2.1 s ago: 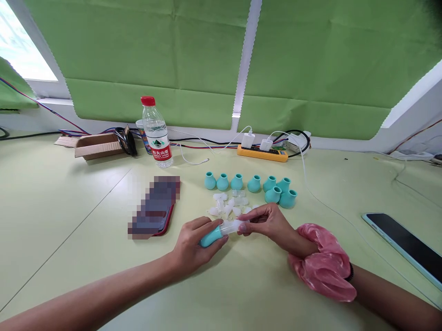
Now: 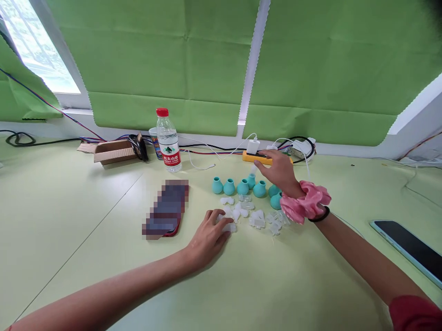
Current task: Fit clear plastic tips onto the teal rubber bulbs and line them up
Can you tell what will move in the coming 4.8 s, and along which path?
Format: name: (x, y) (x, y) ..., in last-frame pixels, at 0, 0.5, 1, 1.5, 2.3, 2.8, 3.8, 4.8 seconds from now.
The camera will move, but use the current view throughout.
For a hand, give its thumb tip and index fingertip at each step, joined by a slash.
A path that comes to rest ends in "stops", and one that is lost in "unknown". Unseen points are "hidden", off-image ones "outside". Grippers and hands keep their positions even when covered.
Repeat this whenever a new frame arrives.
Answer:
clear plastic collar: hidden hidden hidden hidden hidden (263, 233) (263, 233) (246, 244)
left hand: (227, 231)/(235, 222) (223, 222)/(232, 209) (229, 232)/(232, 216) (230, 233)/(238, 221) (241, 245)/(250, 240) (236, 236)/(241, 233) (236, 236)/(245, 224) (235, 218)/(238, 223)
right hand: (258, 161)/(258, 155) (243, 226)/(235, 216) (248, 222)/(242, 219) (245, 230)/(237, 220) (265, 238)/(255, 226) (262, 217)/(254, 207) (253, 208)/(247, 203) (244, 250)/(240, 243)

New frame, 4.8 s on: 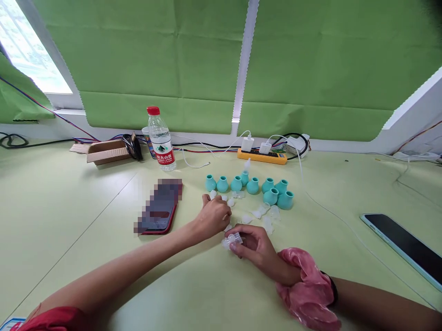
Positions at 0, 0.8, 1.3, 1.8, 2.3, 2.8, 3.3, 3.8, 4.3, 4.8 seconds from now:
teal rubber bulb: (211, 184) (211, 184) (211, 184) (211, 184) (211, 184) (211, 184) (211, 184) (211, 184) (211, 184) (207, 175)
clear plastic collar: (233, 240) (236, 219) (236, 219) (236, 219) (239, 218) (236, 225) (239, 226) (238, 229) (234, 225) (242, 220)
left hand: (225, 215)/(228, 220) (232, 216)/(234, 213) (233, 216)/(236, 212) (233, 217)/(238, 210) (225, 224)/(246, 204) (236, 215)/(235, 212) (242, 227)/(236, 228) (245, 229)/(235, 232) (244, 227)/(236, 229) (211, 180)/(209, 173)
right hand: (230, 246)/(227, 239) (232, 222)/(230, 215) (232, 223)/(229, 217) (232, 224)/(231, 218) (235, 219)/(234, 222) (231, 228)/(232, 226) (235, 231)/(234, 223) (234, 236)/(235, 228) (233, 233)/(238, 235) (238, 223)/(239, 217)

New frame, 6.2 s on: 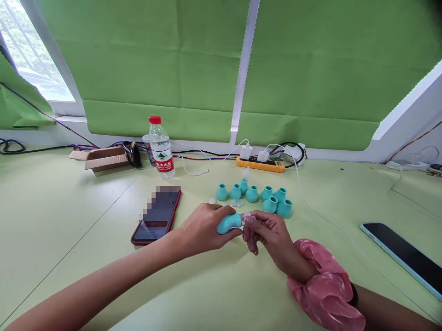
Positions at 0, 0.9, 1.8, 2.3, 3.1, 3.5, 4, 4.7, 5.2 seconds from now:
teal rubber bulb: (229, 223) (209, 202) (215, 208) (216, 214) (213, 204) (200, 194) stops
clear plastic collar: (247, 220) (228, 202) (235, 213) (234, 218) (227, 204) (201, 183) stops
translucent pointed tip: hidden (222, 226) (250, 216) (248, 221) (239, 207) (202, 177) stops
left hand: (239, 231)/(237, 219) (220, 209)/(222, 201) (235, 222)/(233, 209) (236, 228)/(238, 213) (226, 211)/(227, 201) (204, 187)/(202, 186) (203, 185)/(196, 170) (227, 224)/(223, 215) (215, 214)/(217, 210)
right hand: (245, 217)/(243, 227) (233, 239)/(221, 230) (248, 225)/(249, 213) (245, 231)/(247, 219) (244, 221)/(243, 205) (239, 224)/(235, 223) (242, 234)/(237, 227) (243, 231)/(241, 234) (236, 235)/(234, 236)

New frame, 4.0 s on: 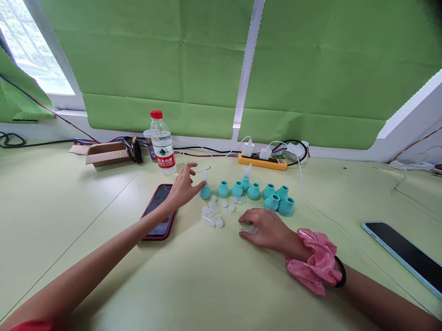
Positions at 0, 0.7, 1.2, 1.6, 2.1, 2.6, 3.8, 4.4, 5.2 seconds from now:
clear plastic collar: hidden hidden hidden hidden hidden (222, 211) (233, 214) stops
left hand: (205, 182)/(198, 166) (229, 221)/(225, 212) (216, 211)/(219, 207) (221, 213)/(221, 209) (217, 215)/(224, 206) (219, 214)/(221, 207) (235, 224)/(237, 213) (239, 225)/(238, 212) (241, 225)/(237, 213)
right hand: (244, 231)/(239, 224) (245, 229)/(243, 231) (238, 232)/(237, 233) (238, 228)/(236, 229) (237, 226)/(237, 228) (238, 225)/(237, 226) (244, 219)/(241, 218) (244, 220)/(240, 215) (247, 222)/(237, 214)

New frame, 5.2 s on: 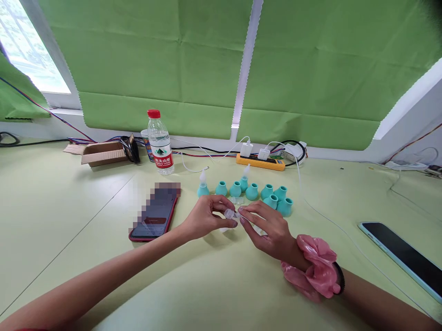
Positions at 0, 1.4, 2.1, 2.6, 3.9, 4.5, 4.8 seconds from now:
teal rubber bulb: (221, 188) (221, 188) (228, 189) (234, 189) (237, 216) stops
clear plastic collar: (231, 214) (234, 221) (253, 193) (259, 190) (260, 221) (256, 222) (254, 216)
left hand: (239, 226)/(235, 214) (241, 227)/(237, 222) (231, 190)/(237, 182) (236, 194)/(235, 186) (262, 242)/(252, 228) (259, 240)/(247, 230) (253, 231)/(243, 224)
right hand: (245, 222)/(235, 215) (239, 222)/(237, 230) (260, 194)/(261, 200) (266, 190)/(267, 200) (264, 236)/(252, 218) (259, 236)/(246, 221) (256, 225)/(243, 215)

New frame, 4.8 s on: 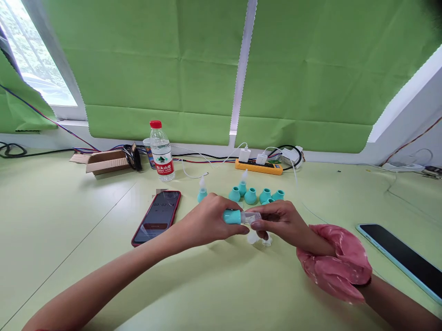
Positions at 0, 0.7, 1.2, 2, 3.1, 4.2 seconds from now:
teal rubber bulb: (232, 217) (233, 214) (218, 217) (214, 221) (221, 226) (217, 193)
clear plastic collar: (250, 218) (249, 213) (242, 205) (240, 215) (244, 221) hidden
left hand: (249, 232)/(241, 226) (249, 220)/(246, 210) (241, 208)/(238, 221) (240, 216)/(234, 227) (245, 222)/(232, 232) (224, 187)/(224, 177)
right hand: (251, 226)/(240, 217) (254, 208)/(246, 222) (244, 222)/(246, 223) (253, 224)/(249, 214) (254, 230)/(248, 226) (233, 259)/(226, 255)

